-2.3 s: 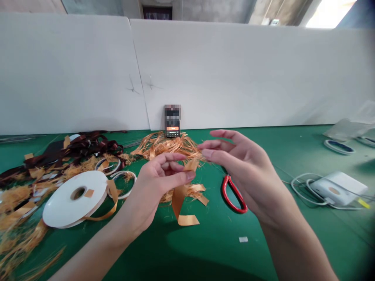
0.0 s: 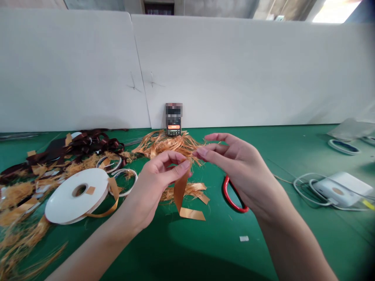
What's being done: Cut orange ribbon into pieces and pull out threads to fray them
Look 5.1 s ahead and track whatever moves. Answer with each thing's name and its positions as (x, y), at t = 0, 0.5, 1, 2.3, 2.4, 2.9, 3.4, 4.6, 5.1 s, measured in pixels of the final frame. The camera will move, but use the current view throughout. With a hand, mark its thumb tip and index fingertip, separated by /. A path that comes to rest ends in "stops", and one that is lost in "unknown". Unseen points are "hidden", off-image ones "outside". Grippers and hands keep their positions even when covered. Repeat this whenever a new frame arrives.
orange ribbon strip: (179, 194) (188, 196) (191, 193) (181, 215) (181, 218) (186, 229) (186, 232) (185, 235) (180, 233)
left hand: (193, 159)/(188, 163) (193, 160)/(188, 165) (192, 162)/(187, 167) (172, 192)/(179, 198) (173, 193)/(179, 199) (182, 195)/(181, 197) (183, 194)/(180, 194) (168, 196)/(171, 199) (185, 204)/(180, 194)
right hand: (199, 148)/(205, 140) (197, 152)/(206, 144) (216, 146)/(231, 139) (185, 203)/(197, 216) (185, 204)/(199, 220) (202, 191)/(198, 185) (184, 198)/(185, 197) (185, 203)/(188, 207) (185, 200)/(187, 201)

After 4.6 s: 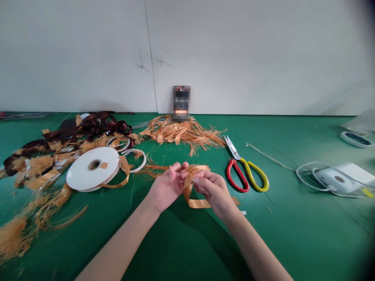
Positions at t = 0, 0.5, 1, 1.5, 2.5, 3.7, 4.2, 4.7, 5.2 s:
orange ribbon strip: (192, 202) (187, 201) (187, 204) (187, 207) (184, 208) (184, 211) (185, 199) (177, 204) (179, 205)
left hand: (178, 169)/(179, 174) (193, 179)/(188, 171) (193, 178)/(186, 171) (197, 183)/(190, 181) (190, 173)/(182, 170) (194, 180)/(187, 183) (192, 176)/(187, 171) (184, 167)/(181, 165) (173, 158)/(170, 156)
right hand: (193, 177)/(196, 182) (194, 175)/(194, 176) (208, 166)/(205, 170) (199, 177)/(199, 181) (205, 168)/(201, 170) (191, 183)/(192, 190) (198, 173)/(196, 169) (241, 169)/(250, 165) (239, 168)/(248, 170)

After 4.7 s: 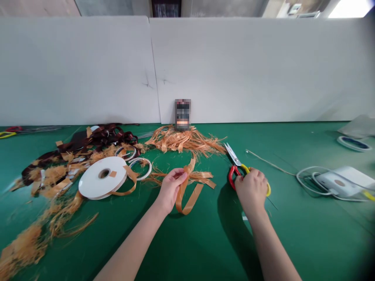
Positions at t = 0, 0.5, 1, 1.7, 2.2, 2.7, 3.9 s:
orange ribbon strip: (183, 209) (184, 211) (184, 203) (179, 200) (171, 210) (169, 213) (174, 213)
scissors with red and yellow handles: (240, 169) (244, 171) (238, 157) (202, 177) (201, 176) (201, 177) (242, 181)
left hand: (188, 173)/(185, 172) (177, 165)/(174, 164) (172, 161)/(169, 160) (169, 160)/(166, 160) (174, 162)/(172, 162) (173, 162)/(169, 163) (182, 162)/(179, 158)
right hand: (242, 175)/(250, 171) (240, 174)/(249, 176) (226, 161)/(235, 156) (197, 183)/(202, 174) (197, 182)/(201, 178) (196, 182)/(201, 180) (240, 176)/(249, 179)

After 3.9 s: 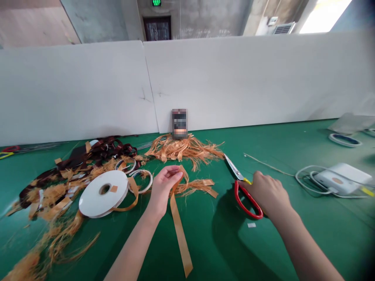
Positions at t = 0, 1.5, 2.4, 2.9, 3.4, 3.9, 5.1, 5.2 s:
orange ribbon strip: (179, 226) (189, 190) (192, 189) (195, 189) (198, 192) (200, 193) (192, 202) (192, 203)
scissors with red and yellow handles: (244, 187) (241, 200) stops
left hand: (183, 172)/(179, 168) (201, 164)/(194, 163) (205, 163)/(195, 159) (204, 163)/(195, 159) (207, 163)/(200, 159) (212, 166)/(204, 162) (203, 171)/(196, 167) (203, 172)/(195, 168)
right hand: (241, 181)/(250, 184) (201, 168)/(204, 156) (217, 140)/(223, 135) (205, 154)/(208, 146) (207, 152)/(213, 141) (209, 159)/(211, 150) (201, 167)/(201, 170) (202, 167)/(201, 170)

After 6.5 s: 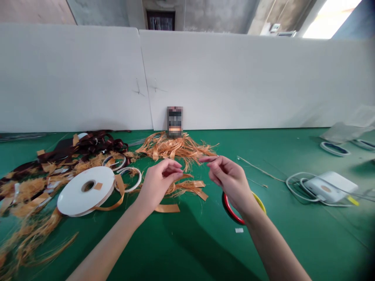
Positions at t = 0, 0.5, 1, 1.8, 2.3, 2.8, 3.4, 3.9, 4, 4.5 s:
orange ribbon strip: (164, 208) (165, 216) (185, 231) (181, 228) (177, 227) (179, 227) (175, 223) (177, 225) (179, 227) (175, 226)
left hand: (183, 173)/(182, 170) (178, 179)/(183, 179) (178, 186)/(176, 183) (176, 185)/(174, 182) (175, 186)/(173, 182) (173, 184)/(171, 180) (166, 178)/(165, 175) (168, 183)/(168, 179) (172, 184)/(170, 180) (170, 180)/(168, 177)
right hand: (210, 161)/(215, 172) (194, 191)/(200, 206) (201, 177)/(203, 155) (187, 191)/(186, 187) (203, 170)/(193, 176) (198, 173)/(191, 177) (188, 189)/(190, 203) (202, 171)/(192, 162) (211, 166)/(195, 163) (194, 193)/(195, 204)

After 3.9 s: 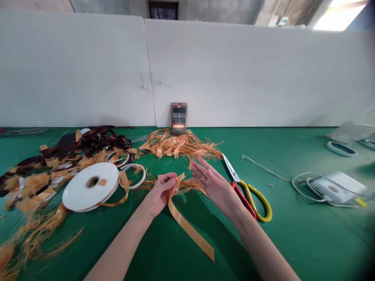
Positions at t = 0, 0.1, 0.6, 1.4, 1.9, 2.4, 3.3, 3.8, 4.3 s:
orange ribbon strip: (184, 223) (186, 225) (181, 224) (187, 229) (184, 225) (183, 223) (181, 222) (172, 213) (166, 194)
left hand: (175, 181)/(174, 176) (178, 182)/(176, 178) (176, 177)/(173, 175) (179, 181)/(176, 178) (175, 181)/(174, 177) (174, 177)/(170, 174) (172, 178)/(168, 174) (189, 176)/(186, 172) (182, 164)/(186, 163)
right hand: (209, 169)/(198, 160) (218, 164)/(202, 161) (202, 192)/(203, 203) (212, 167)/(214, 186) (203, 171)/(205, 189) (215, 166)/(198, 200) (196, 195)/(187, 179) (205, 161)/(198, 141) (219, 153)/(208, 129)

